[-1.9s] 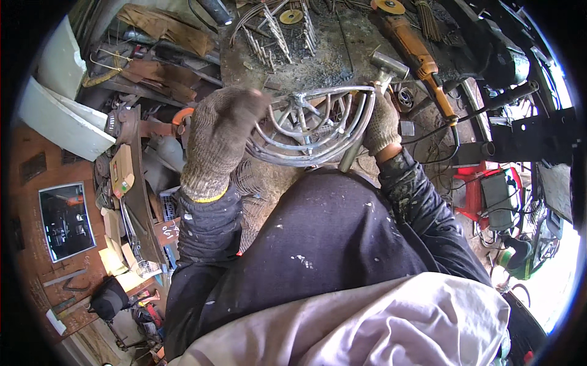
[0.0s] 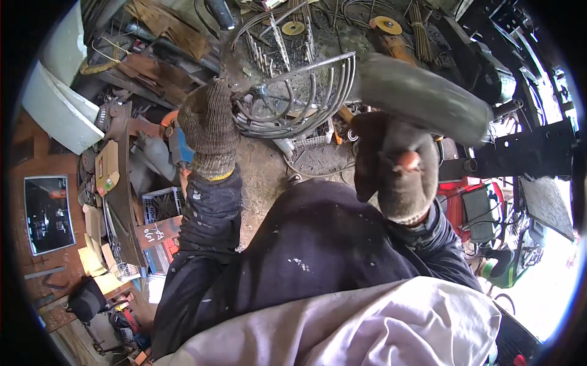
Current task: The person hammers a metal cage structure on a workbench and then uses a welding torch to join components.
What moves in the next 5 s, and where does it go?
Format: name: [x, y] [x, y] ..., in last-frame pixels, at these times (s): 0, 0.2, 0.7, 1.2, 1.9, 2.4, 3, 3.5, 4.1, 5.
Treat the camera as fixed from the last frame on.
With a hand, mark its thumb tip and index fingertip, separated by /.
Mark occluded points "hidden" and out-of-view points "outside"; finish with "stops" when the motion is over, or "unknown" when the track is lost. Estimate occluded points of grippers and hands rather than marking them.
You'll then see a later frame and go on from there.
curved metal wire cage: [293, 101] [287, 93] [283, 98] [287, 101] [284, 98] [283, 92] [286, 101] [285, 108] [285, 107] [289, 91]
steel-handled hammer: [408, 130] [342, 107] [364, 108] [383, 117] [397, 123] [371, 101] [379, 97] [377, 103] [373, 128] [391, 115]
left hand: [224, 91]/[217, 85] [226, 72]/[230, 80] [229, 72]/[231, 76] [231, 75]/[230, 78] [232, 80]/[221, 77] [227, 69]/[226, 81] [228, 73]/[230, 76] [229, 83]/[226, 75] [217, 97]/[204, 76] [218, 77]/[219, 75]
right hand: [380, 150]/[356, 123] [348, 127]/[337, 114] [358, 122]/[348, 106] [364, 132]/[363, 107] [372, 138]/[375, 115] [363, 119]/[358, 98] [374, 102]/[361, 97] [373, 107]/[358, 103] [365, 141]/[353, 117] [392, 126]/[366, 115]

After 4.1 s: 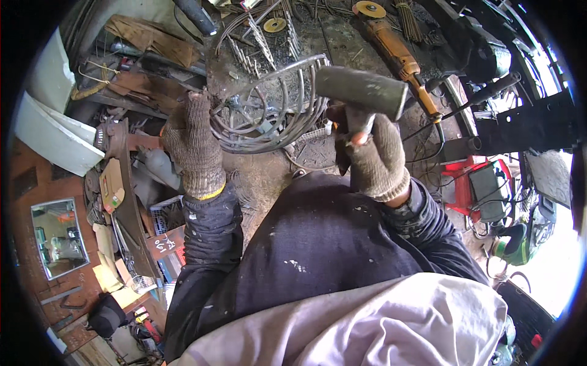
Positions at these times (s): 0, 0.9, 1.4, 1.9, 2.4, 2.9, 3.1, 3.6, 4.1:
curved metal wire cage: [271, 108] [272, 91] [278, 86] [277, 85] [281, 89] [277, 86] [276, 89] [266, 89] [274, 102]
steel-handled hammer: [360, 119] [376, 104] [384, 92] [380, 97] [438, 106] [407, 102] [376, 107] [337, 87] [376, 79]
left hand: [201, 108]/[185, 89] [198, 89]/[200, 86] [206, 83]/[202, 77] [216, 90]/[199, 73] [198, 80]/[203, 80] [201, 81]/[205, 78] [203, 76]/[208, 76] [199, 78]/[204, 81] [203, 89]/[200, 82]
right hand: [351, 135]/[338, 110] [377, 116]/[350, 106] [384, 109]/[350, 100] [374, 108]/[347, 100] [441, 128]/[376, 96] [379, 124]/[361, 88] [352, 119]/[342, 92] [335, 112]/[335, 107] [348, 90]/[354, 78]

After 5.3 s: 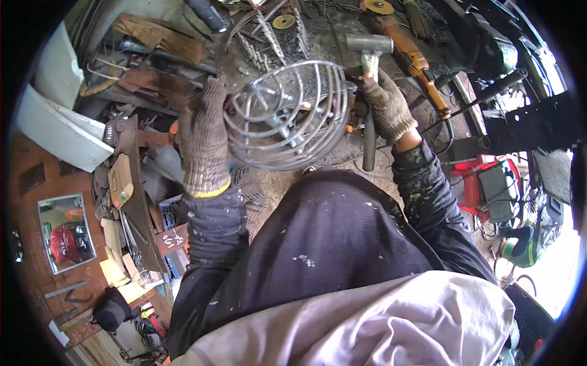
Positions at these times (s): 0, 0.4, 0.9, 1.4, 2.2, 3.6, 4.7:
curved metal wire cage: [287, 115] [304, 122] [311, 123] [315, 123] [294, 94] [292, 88] [289, 84]
steel-handled hammer: [370, 78] [366, 103] [368, 97] [381, 83] [380, 92] [358, 105] [345, 83]
left hand: [217, 100]/[216, 86] [217, 72]/[255, 81] [234, 82]/[268, 83] [262, 126]/[255, 115] [241, 93]/[236, 104] [233, 82]/[233, 96] [248, 68]/[243, 90]
right hand: [364, 71]/[353, 73] [359, 90]/[349, 93] [366, 89]/[351, 87] [358, 89]/[366, 85] [374, 109]/[358, 93] [347, 126]/[347, 102] [348, 100]/[358, 81]

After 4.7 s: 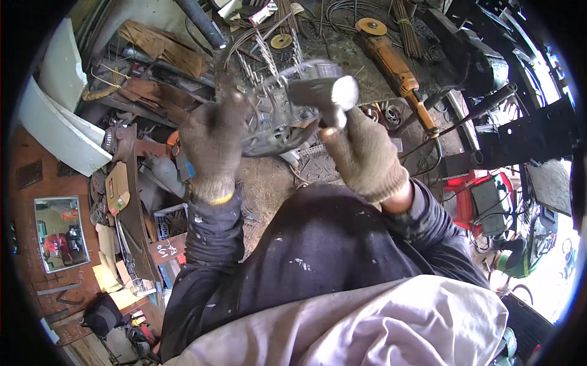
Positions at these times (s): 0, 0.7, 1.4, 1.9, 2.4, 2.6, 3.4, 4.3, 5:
curved metal wire cage: [280, 110] [285, 114] [282, 140] [282, 144] [275, 125] [277, 123] [269, 118] [270, 117] [277, 136]
steel-handled hammer: [332, 110] [382, 128] [344, 76] [342, 81] [342, 137] [335, 130] [326, 131] [330, 133] [355, 78]
left hand: [242, 94]/[237, 114] [231, 110]/[228, 119] [249, 121]/[229, 138] [244, 135]/[223, 150] [213, 126]/[202, 127] [214, 121]/[210, 127] [211, 126]/[200, 120] [209, 129]/[209, 112] [212, 128]/[208, 134]
right hand: [334, 127]/[344, 107] [351, 151]/[350, 114] [302, 114]/[321, 65] [322, 83]/[322, 83] [331, 153]/[328, 130] [329, 151]/[327, 130] [316, 150]/[323, 130] [317, 151]/[325, 132] [320, 111]/[329, 72]

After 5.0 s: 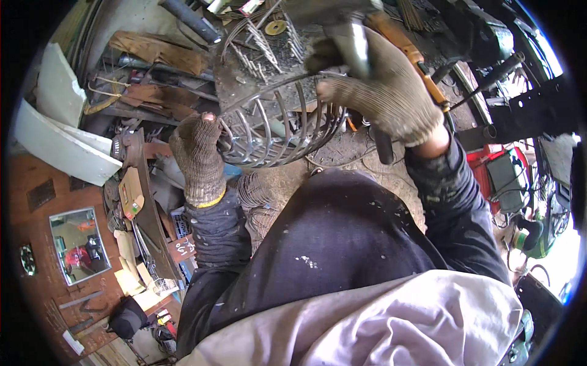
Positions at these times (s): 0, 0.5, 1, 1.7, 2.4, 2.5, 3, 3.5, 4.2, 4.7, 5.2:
curved metal wire cage: [280, 121] [288, 145] [267, 114] [248, 73] [249, 76] [246, 76] [250, 71] [282, 74] [318, 93] [317, 100] [311, 102]
steel-handled hammer: [353, 50] [295, 80] [378, 80] [368, 70] [334, 101] [353, 98] [367, 91] [393, 49] [393, 90] [393, 102] [391, 105]
left hand: [211, 119]/[209, 126] [246, 128]/[230, 133] [266, 157]/[242, 145] [255, 126]/[241, 104] [242, 128]/[239, 109] [243, 124]/[237, 108] [239, 111]/[226, 91] [228, 96]/[245, 91] [259, 114]/[246, 91] [247, 109]/[242, 101] [234, 119]/[238, 92]
right hand: [318, 88]/[325, 47] [314, 118]/[291, 87] [371, 51]/[360, 71] [347, 54]/[359, 45] [323, 118]/[334, 103] [325, 119]/[327, 92] [352, 102]/[354, 87] [380, 58]/[385, 24] [389, 54]/[376, 71] [387, 71]/[373, 83] [381, 80]/[371, 88]

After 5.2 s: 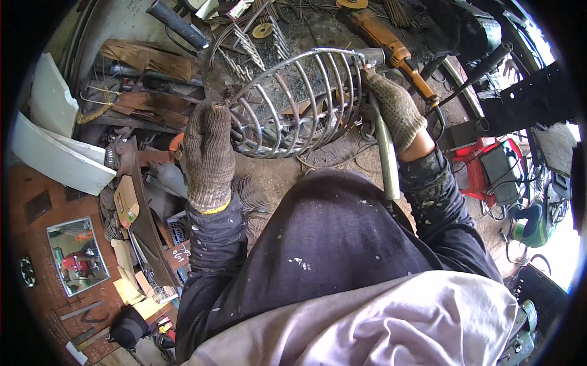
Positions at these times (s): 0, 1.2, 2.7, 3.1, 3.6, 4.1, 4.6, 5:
curved metal wire cage: [295, 104] [284, 99] [218, 86] [224, 79] [245, 60] [258, 63] stops
steel-handled hammer: [376, 102] [370, 82] [336, 52] [337, 50] [337, 50] [321, 51] [347, 57] [347, 57]
left hand: [221, 125]/[223, 99] [207, 132]/[207, 122] [174, 120]/[187, 112] [196, 104]/[216, 90] [231, 100]/[247, 94] [229, 103]/[248, 105] [232, 109]/[235, 116] [245, 120]/[245, 123]
right hand: [364, 78]/[356, 86] [348, 69]/[348, 78] [333, 53]/[337, 41] [264, 68]/[270, 59] [254, 18]/[269, 20] [322, 4]/[317, 8] [334, 85]/[332, 81] [367, 92]/[366, 93]

